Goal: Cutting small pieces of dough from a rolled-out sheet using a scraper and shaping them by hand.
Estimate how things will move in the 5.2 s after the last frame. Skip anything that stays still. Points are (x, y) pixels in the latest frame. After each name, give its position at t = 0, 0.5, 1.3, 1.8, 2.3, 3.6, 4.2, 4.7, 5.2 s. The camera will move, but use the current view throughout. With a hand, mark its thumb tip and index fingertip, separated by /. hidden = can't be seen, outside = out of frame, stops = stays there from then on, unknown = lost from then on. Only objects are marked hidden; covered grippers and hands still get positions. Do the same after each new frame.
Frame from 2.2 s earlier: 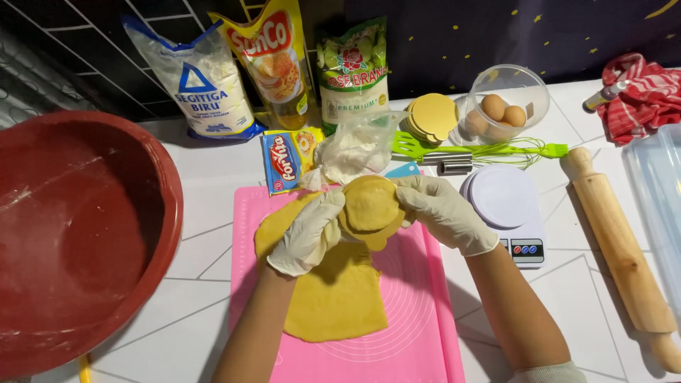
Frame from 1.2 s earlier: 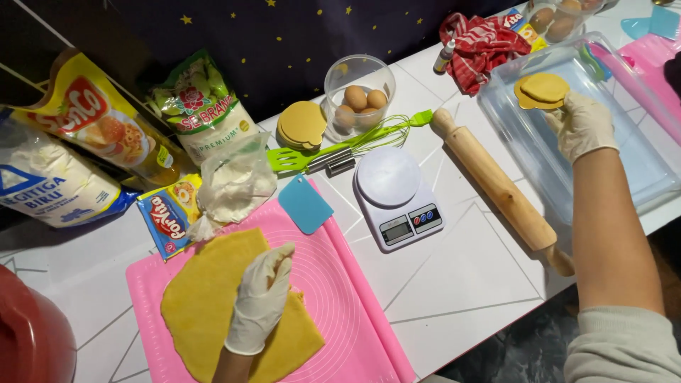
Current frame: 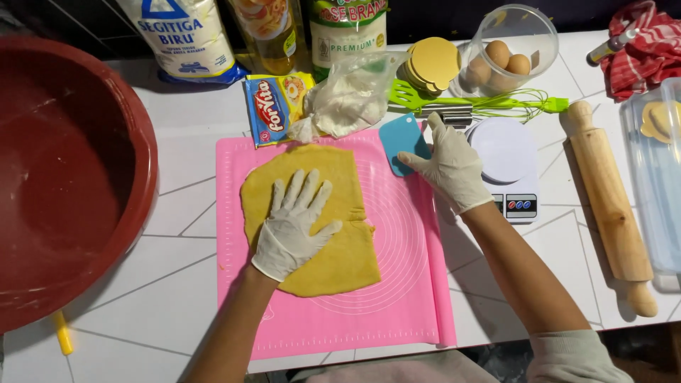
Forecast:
blue plastic dough scraper: (403, 144) (405, 190) (362, 244) (351, 215) (362, 249) (345, 206) (353, 207) (388, 228) (369, 246)
left hand: (341, 226)/(329, 184) (355, 239)/(348, 195) (342, 222)/(339, 190) (342, 222)/(339, 190) (341, 222)/(339, 189) (318, 209)/(308, 178) (316, 208)/(308, 178) (332, 219)/(325, 186) (333, 219)/(326, 185)
right hand: (395, 159)/(425, 127) (412, 202)/(418, 197) (388, 270)/(374, 237) (370, 242)/(363, 246) (383, 274)/(366, 262) (372, 208)/(362, 204) (388, 203)/(374, 207) (397, 243)/(402, 228) (371, 275)/(375, 251)

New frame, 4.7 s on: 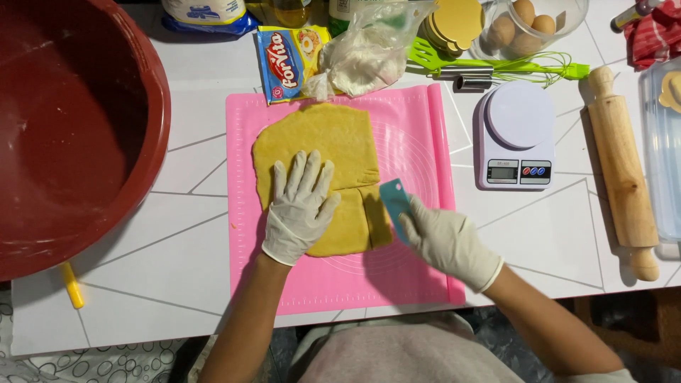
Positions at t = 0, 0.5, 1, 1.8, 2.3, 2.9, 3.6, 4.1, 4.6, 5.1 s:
blue plastic dough scraper: (396, 205) (377, 222) (364, 188) (371, 209) (350, 173) (342, 184) (376, 177) (428, 141) stops
cut strip of yellow dough: (377, 217) (377, 217) (377, 217) (377, 217) (377, 217) (377, 217) (377, 217) (377, 217) (386, 214) (390, 208)
left hand: (337, 197)/(331, 164) (338, 197)/(332, 163) (338, 197)/(331, 163) (333, 194)/(329, 163) (309, 183)/(307, 154) (313, 184)/(308, 154) (312, 183)/(309, 155) (330, 179)/(334, 157) (349, 165)/(354, 142) (349, 166)/(356, 147)
right hand: (402, 221)/(407, 207) (376, 253)/(379, 230) (359, 224)/(366, 208) (378, 233)/(388, 228) (373, 179)/(378, 175) (367, 186)/(361, 189) (396, 181)/(384, 179) (389, 191)/(398, 181) (368, 211)/(377, 194) (372, 213)/(369, 201)

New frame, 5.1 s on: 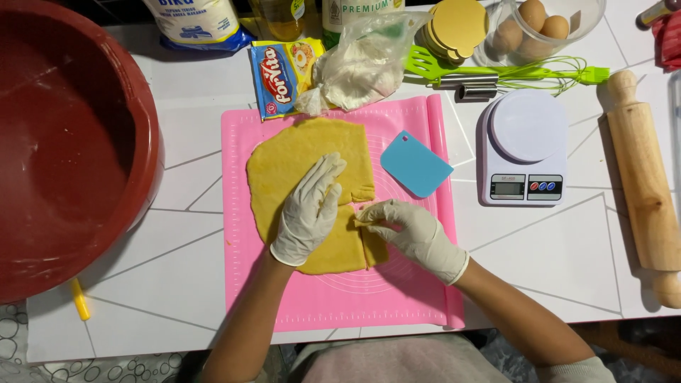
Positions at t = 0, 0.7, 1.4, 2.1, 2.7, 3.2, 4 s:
cut strip of yellow dough: (372, 238) (378, 212) (361, 196) (373, 202) (422, 197) (528, 124) (534, 119)
left hand: (338, 187)/(345, 167) (387, 202)/(382, 200) (352, 189)/(361, 162) (371, 199)/(380, 174) (366, 198)/(383, 188) (349, 186)/(376, 185) (300, 166)/(334, 160)
right hand: (364, 233)/(361, 221) (395, 174)/(385, 164) (459, 196)/(459, 188) (503, 199)/(506, 181) (446, 188)/(451, 175) (564, 104)/(556, 99) (602, 87)/(575, 92)

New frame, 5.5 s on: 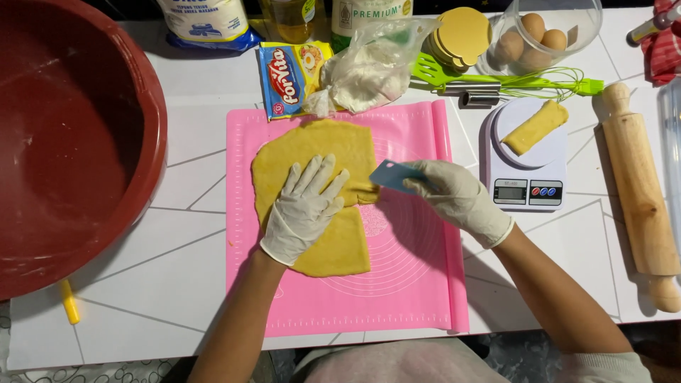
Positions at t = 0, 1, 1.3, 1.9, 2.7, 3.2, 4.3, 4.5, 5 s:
blue plastic dough scraper: (396, 177) (372, 195) (401, 182) (362, 197) (389, 193) (354, 192) (382, 187) (409, 157) (424, 160)
left hand: (343, 200)/(347, 174) (343, 201)/(347, 175) (342, 200)/(347, 174) (341, 200)/(346, 175) (331, 195)/(333, 168) (330, 194)/(328, 164) stops
right hand: (406, 178)/(398, 171) (393, 190)/(385, 190) (413, 191)/(412, 185) (385, 226)/(370, 196) (409, 198)/(398, 189) (380, 195)/(375, 196) (408, 188)/(393, 181) (418, 168)/(420, 124) (371, 203)/(372, 194)

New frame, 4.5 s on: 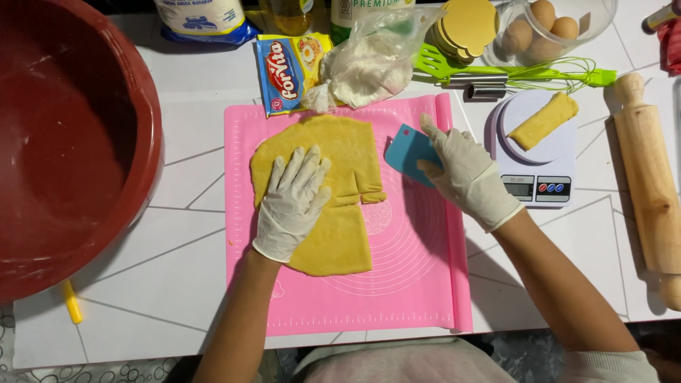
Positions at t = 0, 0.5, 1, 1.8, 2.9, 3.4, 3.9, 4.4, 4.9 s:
blue plastic dough scraper: (411, 154) (437, 154) stops
cut strip of yellow dough: (544, 121) (544, 121) (544, 121) (544, 121) (546, 124) (536, 134) (439, 146) (391, 120) (396, 115)
small yellow dough scrap: (372, 197) (371, 197) (523, 133) (526, 136) (521, 136) hidden hidden hidden hidden
left hand: (330, 190)/(329, 160) (330, 189)/(329, 160) (326, 187)/(328, 160) (327, 189)/(329, 161) (326, 189)/(329, 162) (325, 189)/(327, 162) (430, 188)/(421, 123) (387, 111)/(389, 100) (401, 117)/(390, 94)
right hand: (420, 164)/(423, 119) (372, 200)/(374, 192) (534, 135)/(546, 156) (628, 89)/(622, 89) (553, 130)/(552, 125) (518, 147)/(542, 124) (421, 171)/(440, 116) (396, 130)/(410, 85) (393, 119)/(398, 87)

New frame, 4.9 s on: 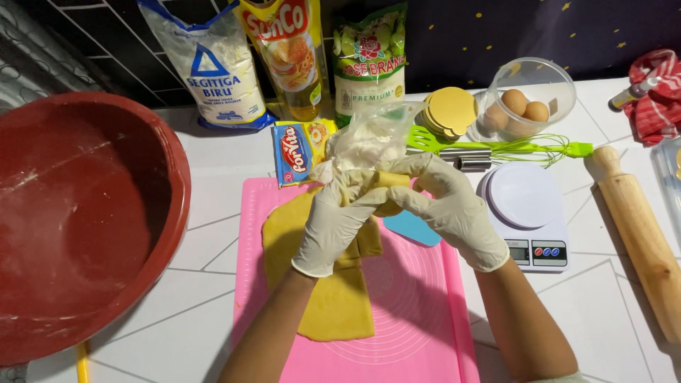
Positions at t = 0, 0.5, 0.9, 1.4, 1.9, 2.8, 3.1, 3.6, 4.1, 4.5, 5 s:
cut strip of yellow dough: (387, 189) (382, 195) (385, 198) (385, 186) (385, 185) (333, 186) (339, 186) (359, 196) (386, 199) (386, 202) (381, 184)
left hand: (392, 191)/(382, 172) (389, 204)/(377, 181) (388, 204)/(382, 191) (381, 198)/(379, 178) (372, 179)/(378, 180) (314, 151)/(346, 143) (305, 151)/(347, 149) (327, 155)/(379, 155) (376, 188)/(391, 182) (405, 205)/(397, 183) (367, 180)/(363, 163)
right hand: (384, 194)/(388, 168) (385, 204)/(389, 167) (388, 204)/(394, 176) (377, 191)/(380, 176) (371, 194)/(381, 167) (341, 240)/(341, 187) (358, 235)/(349, 188) (385, 201)/(384, 164) (377, 210)/(385, 165) (380, 200)/(382, 187) (386, 201)/(388, 172)

